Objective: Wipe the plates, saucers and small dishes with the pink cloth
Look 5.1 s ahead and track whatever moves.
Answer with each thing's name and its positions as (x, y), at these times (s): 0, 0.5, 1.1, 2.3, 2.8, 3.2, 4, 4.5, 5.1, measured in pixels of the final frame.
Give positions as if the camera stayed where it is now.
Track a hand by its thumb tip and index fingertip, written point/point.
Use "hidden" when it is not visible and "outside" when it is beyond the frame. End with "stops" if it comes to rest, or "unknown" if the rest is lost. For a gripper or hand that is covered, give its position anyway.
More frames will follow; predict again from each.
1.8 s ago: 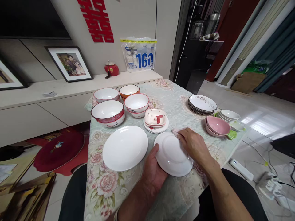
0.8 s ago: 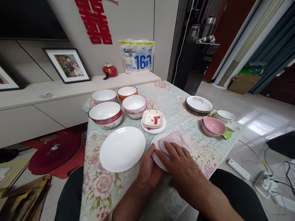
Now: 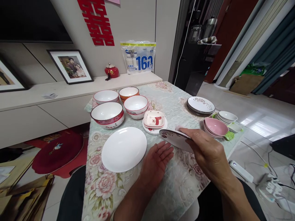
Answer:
dark-rimmed floral plate: (179, 141) (187, 140) (176, 150) stops
pink cloth: (181, 131) (188, 131) (195, 132) (170, 136) (163, 140) (176, 131) (169, 151) (191, 140) (171, 138)
left hand: (159, 144)/(165, 142) (173, 150)/(172, 145) (171, 153)/(169, 146) (170, 168)/(170, 142) (171, 168)/(169, 142) (171, 169)/(168, 141) (163, 144)/(172, 141) (167, 150)/(167, 141) (171, 159)/(168, 140)
right hand: (192, 139)/(179, 129) (194, 133)/(192, 124) (201, 124)/(197, 119) (172, 139)/(167, 136) (165, 142)/(157, 135) (177, 135)/(175, 134) (182, 166)/(168, 177) (197, 147)/(185, 146) (167, 149)/(161, 151)

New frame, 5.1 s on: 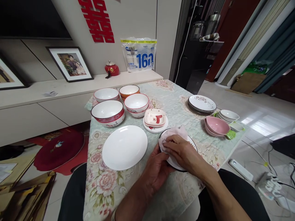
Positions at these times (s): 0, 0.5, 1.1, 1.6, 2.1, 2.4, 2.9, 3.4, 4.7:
dark-rimmed floral plate: (178, 150) (178, 150) (178, 150) (178, 150) (178, 150) (178, 150) (178, 150) (178, 150) (175, 141)
pink cloth: (172, 136) (185, 151) (174, 143) (172, 135) (177, 135) (175, 146) (173, 150) (175, 149) (201, 126)
left hand: (171, 157)/(168, 138) (171, 158)/(168, 138) (173, 163)/(170, 139) (172, 164)/(170, 139) (172, 163)/(170, 138) (172, 164)/(170, 139) (173, 164)/(170, 138) (173, 165)/(170, 138) (169, 163)/(160, 135)
right hand: (168, 148)/(161, 149) (183, 150)/(182, 153) (169, 147)/(162, 146) (176, 139)/(170, 136) (181, 140)/(174, 136) (176, 157)/(169, 159) (175, 150)/(166, 152) (176, 156)/(165, 159) (202, 126)/(192, 126)

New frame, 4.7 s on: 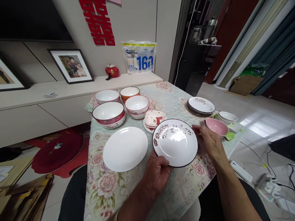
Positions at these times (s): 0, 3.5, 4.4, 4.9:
dark-rimmed floral plate: (175, 142) (202, 103) stops
pink cloth: (201, 128) (189, 138) stops
plain white plate: (125, 149) (125, 149) (125, 151) (130, 156)
left hand: (169, 164)/(160, 136) (181, 167)/(183, 153) (205, 220)/(209, 205) (201, 204)/(205, 199)

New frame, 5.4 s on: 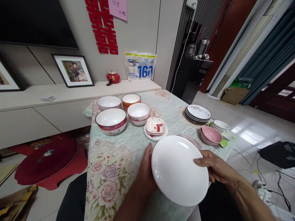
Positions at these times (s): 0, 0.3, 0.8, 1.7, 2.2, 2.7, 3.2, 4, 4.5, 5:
pink cloth: (192, 141) (192, 141) (183, 138) (168, 154) (170, 148) (170, 151) (174, 145) (171, 154) (173, 162) (163, 171)
plain white plate: (180, 170) (181, 170) (180, 170) (180, 169) (179, 169) (178, 169) (179, 168) (179, 168) (180, 167) (170, 181)
left hand: (158, 146)/(168, 147) (168, 160)/(168, 153) (165, 153)/(170, 154) (161, 147)/(171, 148) (159, 147)/(170, 148) (159, 147)/(170, 146) (160, 147)/(169, 148) (159, 147)/(171, 146) (162, 149)/(171, 149) (152, 160)/(161, 157)
right hand: (193, 161)/(192, 166) (196, 149)/(196, 160) (185, 149)/(182, 149) (171, 152)/(163, 149) (174, 148)/(166, 140) (173, 151)/(163, 145) (177, 147)/(170, 140) (175, 154)/(167, 150) (175, 160)/(166, 157) (167, 166)/(157, 162)

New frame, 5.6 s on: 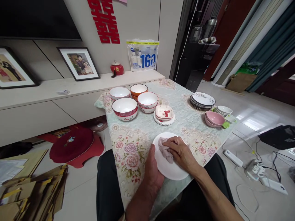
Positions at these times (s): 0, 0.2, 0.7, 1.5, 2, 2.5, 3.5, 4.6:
pink cloth: (166, 150) (164, 153) (163, 140) (164, 139) (170, 146) (167, 137) (171, 152) (161, 141)
right hand: (170, 147)/(161, 144) (168, 156)/(160, 148) (166, 146)/(160, 140) (164, 145)/(159, 139) (172, 153)/(167, 145) (169, 141)/(167, 135) (174, 155)/(166, 150) (163, 145)/(156, 140)

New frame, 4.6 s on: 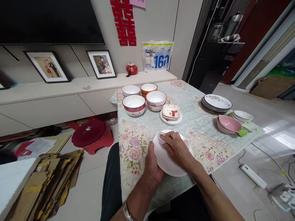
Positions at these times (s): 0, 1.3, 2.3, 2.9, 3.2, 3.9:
pink cloth: (163, 139) (168, 136) (181, 143) (166, 165) (181, 151) (189, 141)
right hand: (165, 143)/(159, 137) (169, 138)/(167, 132) (182, 147)/(180, 140) (168, 172)/(160, 168) (184, 155)/(177, 149) (187, 137)/(182, 141)

